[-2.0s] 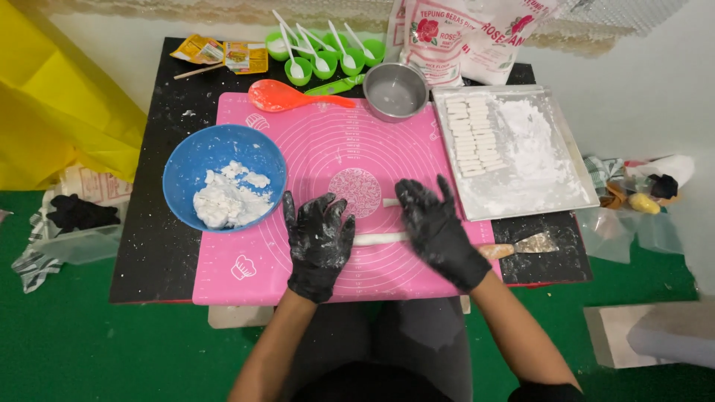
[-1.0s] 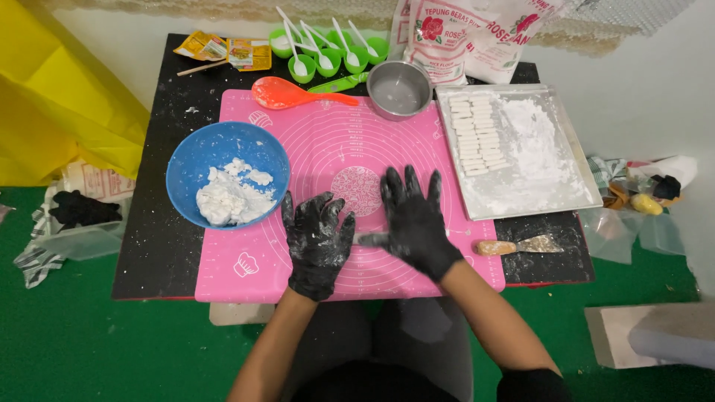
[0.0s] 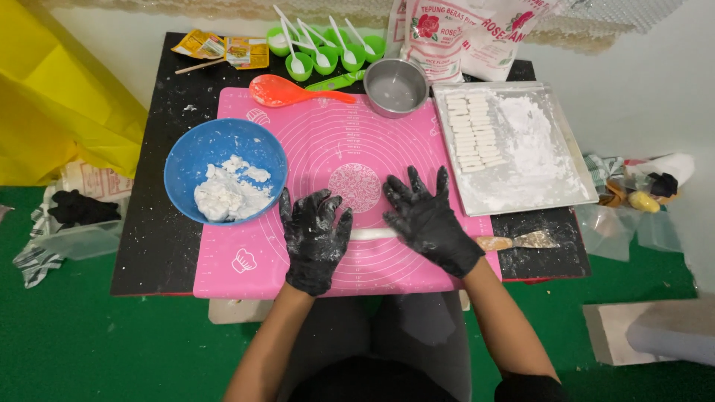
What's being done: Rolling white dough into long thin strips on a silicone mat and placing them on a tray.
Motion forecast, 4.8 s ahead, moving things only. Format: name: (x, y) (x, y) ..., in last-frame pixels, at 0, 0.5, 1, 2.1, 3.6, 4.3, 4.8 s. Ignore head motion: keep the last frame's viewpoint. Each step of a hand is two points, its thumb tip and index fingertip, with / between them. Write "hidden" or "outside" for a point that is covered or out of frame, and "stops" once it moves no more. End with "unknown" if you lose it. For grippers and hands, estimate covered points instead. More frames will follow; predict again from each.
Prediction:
left hand: (351, 210)/(342, 198) (352, 210)/(344, 201) (391, 189)/(378, 180) (365, 177)/(372, 171) (384, 218)/(379, 194) (385, 198)/(375, 155) (377, 210)/(374, 179)
right hand: (394, 218)/(392, 183) (399, 198)/(389, 179) (391, 196)/(394, 184) (398, 207)/(386, 183) (397, 232)/(395, 199) (398, 232)/(393, 200) (380, 219)/(391, 182)

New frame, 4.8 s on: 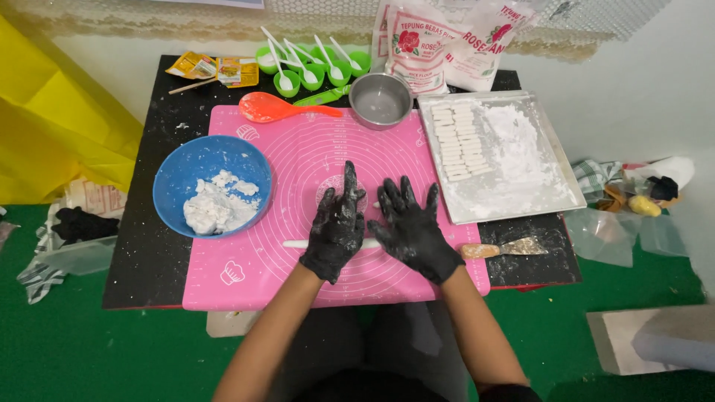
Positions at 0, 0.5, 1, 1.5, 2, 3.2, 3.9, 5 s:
metal scraper with wooden handle: (503, 249) (503, 249) (503, 249) (503, 249) (503, 249) (503, 249) (503, 249) (396, 189)
short white dough stick: (388, 207) (392, 223) (390, 222) (387, 206) (387, 209) hidden (388, 203) (388, 203)
left hand: (367, 220)/(363, 190) (364, 214)/(360, 181) (363, 216)/(357, 176) (363, 215)/(359, 186) (365, 215)/(363, 185) (362, 217)/(360, 179) (363, 217)/(365, 188) (381, 207)/(374, 199)
right hand: (369, 229)/(379, 192) (379, 257)/(386, 217) (382, 254)/(391, 214) (367, 233)/(382, 189) (370, 237)/(383, 194) (363, 231)/(377, 190) (439, 245)/(438, 215) (383, 173)/(398, 164)

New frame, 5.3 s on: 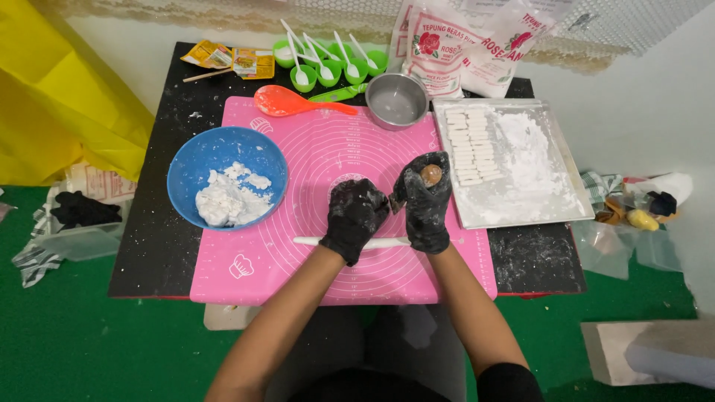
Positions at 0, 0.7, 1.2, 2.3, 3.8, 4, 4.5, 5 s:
metal scraper with wooden handle: (412, 190) (497, 250) (502, 247) (502, 247) (502, 247) (502, 247) (502, 247) (501, 254)
short white dough stick: (397, 203) (397, 203) (397, 203) (399, 205) (476, 179) (475, 179) (475, 186) (475, 186)
left hand: (388, 208)/(380, 203) (387, 201)/(373, 183) (388, 203)/(379, 196) (370, 197)/(360, 192) (368, 200)/(356, 197) (366, 199)/(356, 196) (365, 197)/(355, 195) (295, 172)/(304, 175)
right hand: (395, 172)/(413, 163) (455, 259)/(451, 255) (436, 247)/(432, 234) (401, 219)/(392, 200) (473, 191)/(470, 182) (474, 188)/(474, 177) (489, 183)/(488, 180) (474, 266)/(465, 249)

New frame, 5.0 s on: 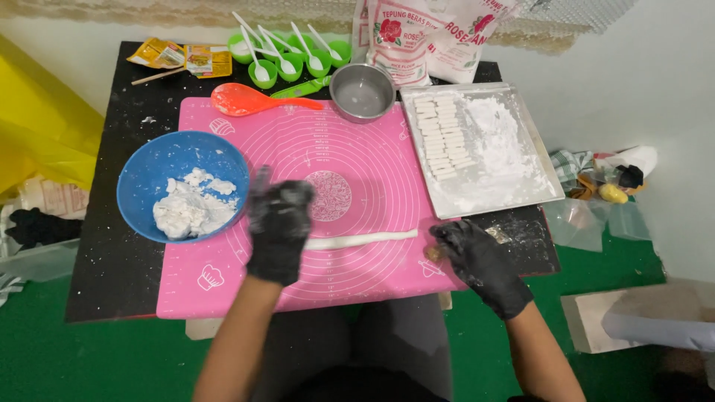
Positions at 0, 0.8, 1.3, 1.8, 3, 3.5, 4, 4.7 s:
metal scraper with wooden handle: (475, 242) (468, 246) (470, 244) (496, 239) (462, 233) (409, 230) (413, 228) (382, 230)
left hand: (257, 176)/(267, 179) (393, 248)/(392, 239) (235, 203)/(217, 180) (379, 246)/(370, 217) (387, 241)/(384, 223) (344, 252)/(338, 227) (320, 255)/(306, 225) (298, 258)/(287, 231)
right hand: (452, 255)/(442, 239) (389, 257)/(397, 253) (447, 270)/(441, 242) (442, 239)/(448, 229) (497, 211)/(475, 233) (444, 209)/(432, 236) (443, 213)/(431, 238) (407, 210)/(399, 234)

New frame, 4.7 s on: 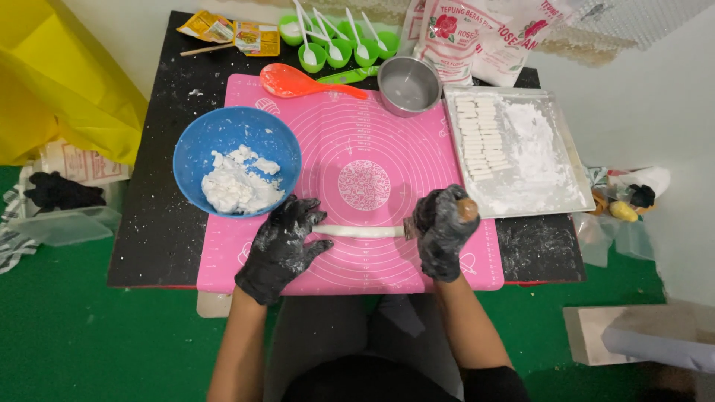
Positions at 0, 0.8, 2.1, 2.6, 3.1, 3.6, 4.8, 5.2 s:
metal scraper with wooden handle: (433, 220) (411, 222) (374, 215) (365, 213) (350, 213) (336, 208) (504, 271) (344, 223)
left hand: (333, 241)/(325, 214) (321, 236)/(320, 197) (313, 230)/(318, 202) (307, 225)/(312, 200) (305, 225)/(310, 200) (310, 223)/(309, 201) (309, 230)/(305, 204) (310, 228)/(306, 206)
right hand: (460, 202)/(446, 226) (428, 208)/(419, 228) (376, 204)/(371, 220) (362, 207)/(358, 220) (342, 205)/(342, 218) (316, 205)/(318, 214) (464, 276)/(453, 276) (316, 229)/(317, 231)

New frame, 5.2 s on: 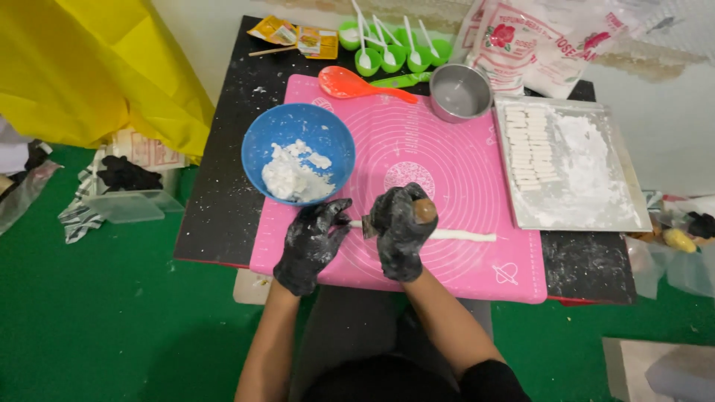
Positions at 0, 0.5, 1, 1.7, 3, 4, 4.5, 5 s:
metal scraper with wooden handle: (393, 219) (371, 204) (509, 280) (553, 264) (553, 264) (566, 264) (574, 250) (594, 242)
short white dough stick: (486, 238) (486, 238) (486, 238) (488, 236) hidden (482, 261) stops
left hand: (353, 224)/(351, 202) (352, 219)/(348, 201) (340, 223)/(341, 212) (344, 178)/(336, 151) (359, 203)/(357, 190) (354, 202)/(356, 190) (364, 191)/(367, 183) (369, 188)/(372, 181)
right hand: (364, 223)/(364, 226) (335, 214)/(337, 217) (466, 287)/(476, 288) (477, 264)/(482, 219) (475, 290)/(491, 249) (546, 295)/(553, 269) (542, 267)/(559, 240) (514, 230)/(522, 228)

